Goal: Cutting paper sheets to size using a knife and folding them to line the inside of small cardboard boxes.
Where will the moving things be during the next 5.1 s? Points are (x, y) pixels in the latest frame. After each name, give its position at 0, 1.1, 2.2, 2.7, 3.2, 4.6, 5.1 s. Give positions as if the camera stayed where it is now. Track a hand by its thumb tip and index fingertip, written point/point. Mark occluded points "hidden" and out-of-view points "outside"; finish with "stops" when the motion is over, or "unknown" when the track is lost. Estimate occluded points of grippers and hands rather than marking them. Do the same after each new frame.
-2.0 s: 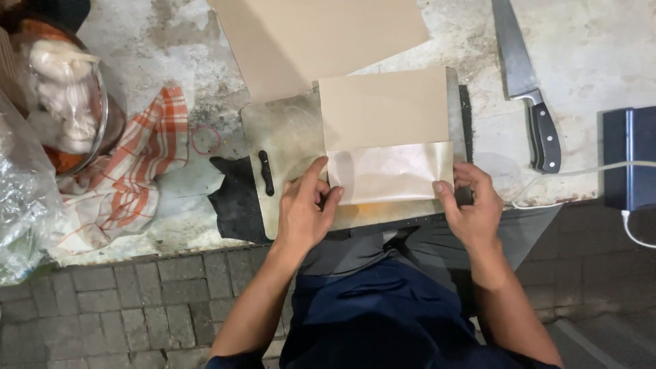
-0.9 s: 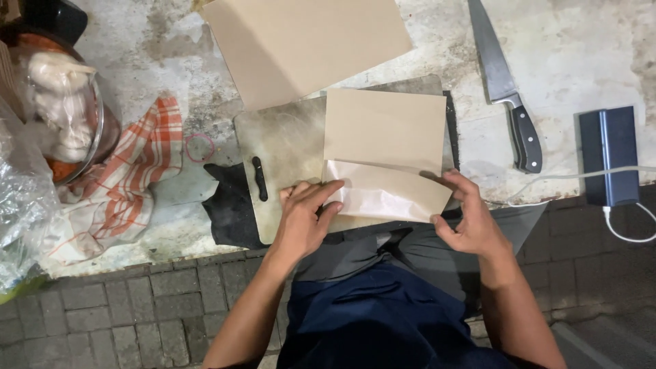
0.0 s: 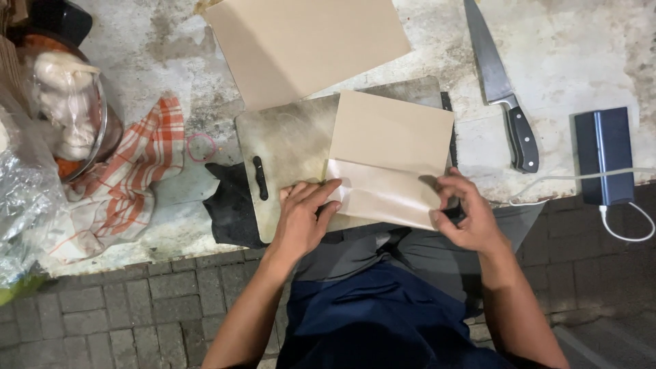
brown glossy paper sheet: (390, 161) (376, 140) (374, 137) (373, 137) (372, 136) (370, 145) (369, 142)
left hand: (338, 202)/(340, 181) (351, 199)/(343, 176) (348, 190)/(333, 165) (348, 191)/(338, 161) (358, 206)/(352, 173) (351, 231)/(360, 220) (344, 218)/(350, 207)
right hand: (432, 212)/(440, 181) (474, 177)/(492, 145) (381, 216)/(380, 184) (381, 215)/(377, 185) (383, 227)/(377, 194) (415, 221)/(438, 173) (418, 202)/(427, 175)

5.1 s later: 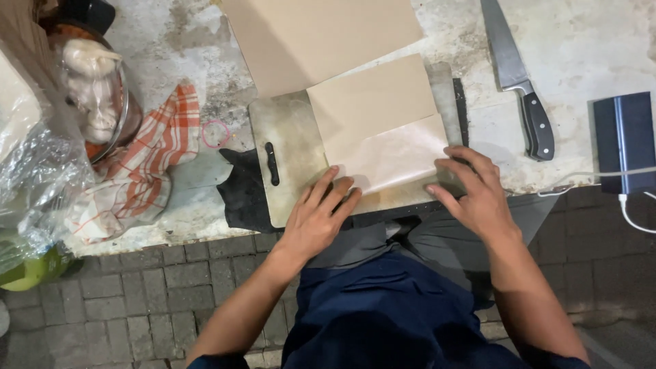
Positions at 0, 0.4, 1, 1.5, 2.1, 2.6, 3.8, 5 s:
brown glossy paper sheet: (378, 127) (377, 121) (382, 125) (390, 135) (382, 117) (374, 117) (381, 113) (365, 104)
left hand: (352, 202)/(359, 191) (354, 191)/(362, 177) (356, 196)/(364, 187) (339, 169)/(351, 164) (340, 137)/(320, 124) (335, 134)/(333, 119) (335, 142)/(347, 103) (383, 199)/(362, 146)
right hand: (427, 188)/(437, 161) (431, 167)/(433, 150) (439, 166)/(437, 135) (439, 161)/(441, 142) (433, 123)/(448, 106) (425, 104)/(440, 93) (358, 131)/(353, 97) (518, 119)/(546, 88)

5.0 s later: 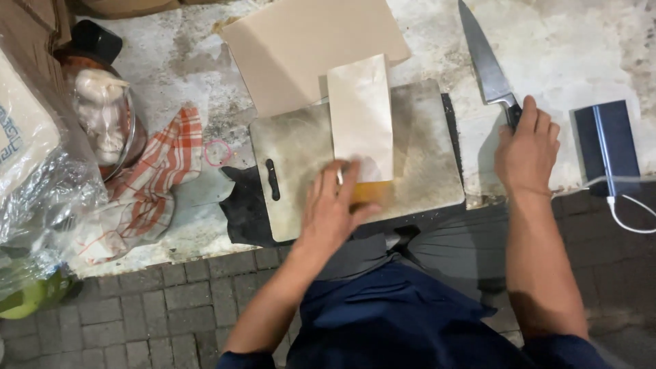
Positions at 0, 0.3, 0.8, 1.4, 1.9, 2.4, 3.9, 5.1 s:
brown glossy paper sheet: (361, 119) (375, 114) (388, 107) (395, 153) (395, 149) (399, 152) (402, 163) (359, 137)
black-handled chef's knife: (495, 84) (494, 116) (452, 254) (434, 233) (431, 221) (427, 203) (436, 189) (455, 194)
left hand: (382, 208)/(360, 158) (361, 174)/(370, 153) (382, 157)/(390, 155) (429, 180)/(421, 132) (434, 190)/(435, 145) (433, 197)/(437, 145) (425, 170)/(429, 126) (354, 179)/(328, 171)
right hand: (506, 128)/(529, 99) (498, 172)/(499, 150) (469, 306)/(463, 282) (439, 279)/(433, 263) (438, 262)/(434, 258) (428, 243)/(422, 242) (434, 231)/(430, 225) (451, 255)/(456, 226)

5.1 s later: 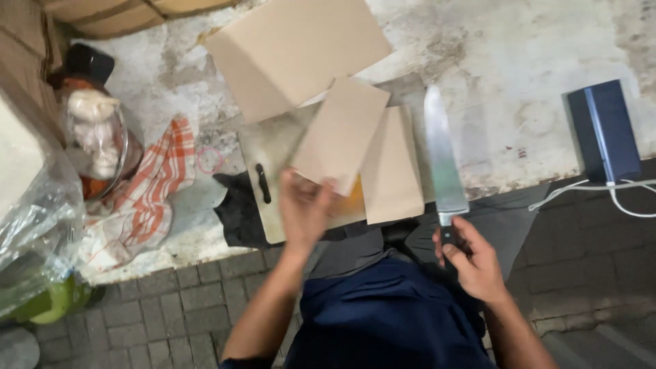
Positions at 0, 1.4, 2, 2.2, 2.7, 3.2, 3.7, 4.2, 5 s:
brown glossy paper sheet: (341, 134) (378, 153) (381, 149) (382, 150) (387, 153) (389, 156) (390, 156) (388, 164) (387, 165)
black-handled chef's knife: (447, 186) (419, 228) (422, 211) (426, 209) (431, 203) (426, 191) (427, 185) (465, 176) (474, 90)
left hand: (339, 177)/(313, 170) (406, 186)/(405, 146) (419, 195)/(422, 153) (419, 196)/(422, 152) (417, 205)/(424, 157) (413, 167)/(410, 118) (411, 167)/(412, 119) (409, 179)/(415, 128) (374, 169)/(360, 127)
right hand: (446, 247)/(449, 218) (426, 274)/(418, 261) (422, 246)/(419, 250) (435, 246)/(433, 248) (435, 246)/(429, 245) (419, 228)/(414, 228) (419, 222)/(414, 220) (448, 216)/(442, 213) (490, 150)/(501, 121)

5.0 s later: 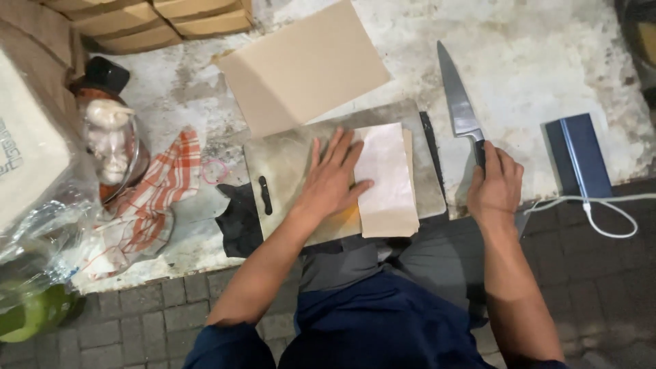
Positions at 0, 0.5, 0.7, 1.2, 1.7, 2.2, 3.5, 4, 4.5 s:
brown glossy paper sheet: (385, 179) (386, 179) (387, 179) (393, 182) (392, 174) (381, 163) (331, 123) (354, 127) (352, 125)
left hand: (373, 183)/(361, 144) (378, 179)/(362, 132) (380, 156)/(378, 110) (392, 134)/(400, 127) (396, 182)/(379, 149) (388, 173)/(371, 149) (333, 127)/(324, 121) (354, 132)/(337, 110) (342, 139)/(327, 100)
right hand: (479, 170)/(488, 144) (423, 135)/(421, 127) (422, 155)/(423, 143) (419, 157)/(422, 151) (441, 140)/(438, 141) (409, 171)/(405, 166) (452, 18)/(424, 44) unknown

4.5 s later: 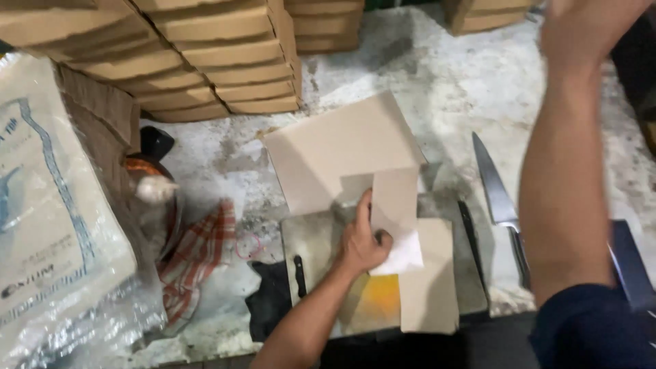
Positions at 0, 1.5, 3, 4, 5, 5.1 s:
brown glossy paper sheet: (395, 221) (391, 194) (439, 276) (423, 265) (432, 276) (432, 276)
small lidded cardboard box: hidden (442, 265) (433, 234) (430, 235) (437, 244) (437, 244)
left hand: (384, 235)/(369, 193) (411, 210)/(396, 204) (440, 254)/(433, 251) (408, 309)/(397, 291) (385, 232)/(369, 198) (383, 238)/(373, 203)

